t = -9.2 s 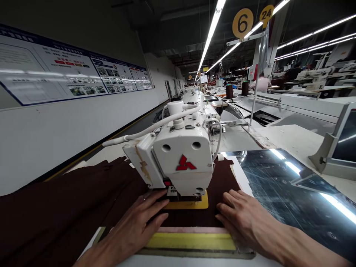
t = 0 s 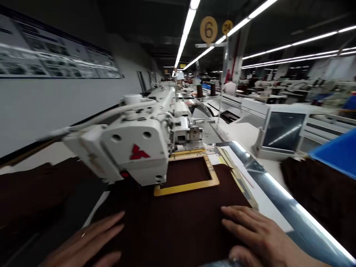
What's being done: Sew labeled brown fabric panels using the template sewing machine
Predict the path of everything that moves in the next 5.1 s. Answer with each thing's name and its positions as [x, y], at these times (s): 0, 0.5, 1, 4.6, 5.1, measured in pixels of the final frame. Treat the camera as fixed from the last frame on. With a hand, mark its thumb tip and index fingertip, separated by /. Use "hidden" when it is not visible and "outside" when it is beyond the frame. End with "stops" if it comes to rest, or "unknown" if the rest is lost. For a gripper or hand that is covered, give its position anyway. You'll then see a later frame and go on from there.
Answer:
large plain brown fabric panel: [175, 211] [167, 210] [175, 186] [176, 189] [177, 183]
right hand: [230, 256]/[220, 222] [224, 215]/[218, 187] [221, 181]/[218, 173] unknown

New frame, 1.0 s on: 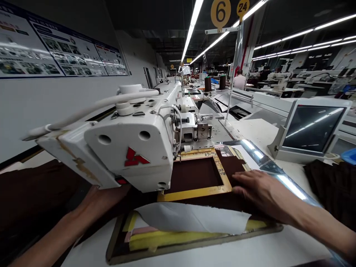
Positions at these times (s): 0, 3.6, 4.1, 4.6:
large plain brown fabric panel: [181, 189] [182, 195] [183, 188] [189, 191]

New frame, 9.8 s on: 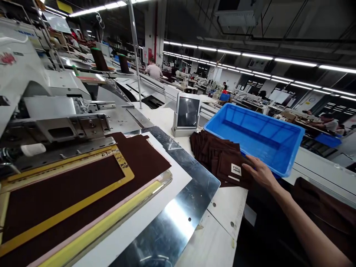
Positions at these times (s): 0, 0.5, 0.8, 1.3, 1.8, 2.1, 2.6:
small brown fabric piece with white label: [233, 168] [231, 166] [194, 172] [86, 188] [71, 193] [71, 194] [71, 196]
right hand: [243, 164]/[242, 156] [239, 156]/[238, 156] unknown

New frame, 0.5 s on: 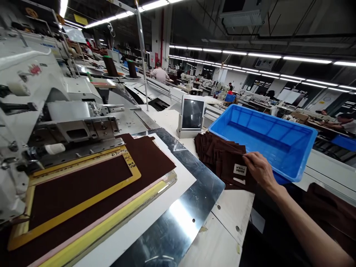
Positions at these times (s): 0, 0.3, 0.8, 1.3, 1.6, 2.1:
small brown fabric piece with white label: [236, 168] [198, 173] [97, 185] [84, 189] stops

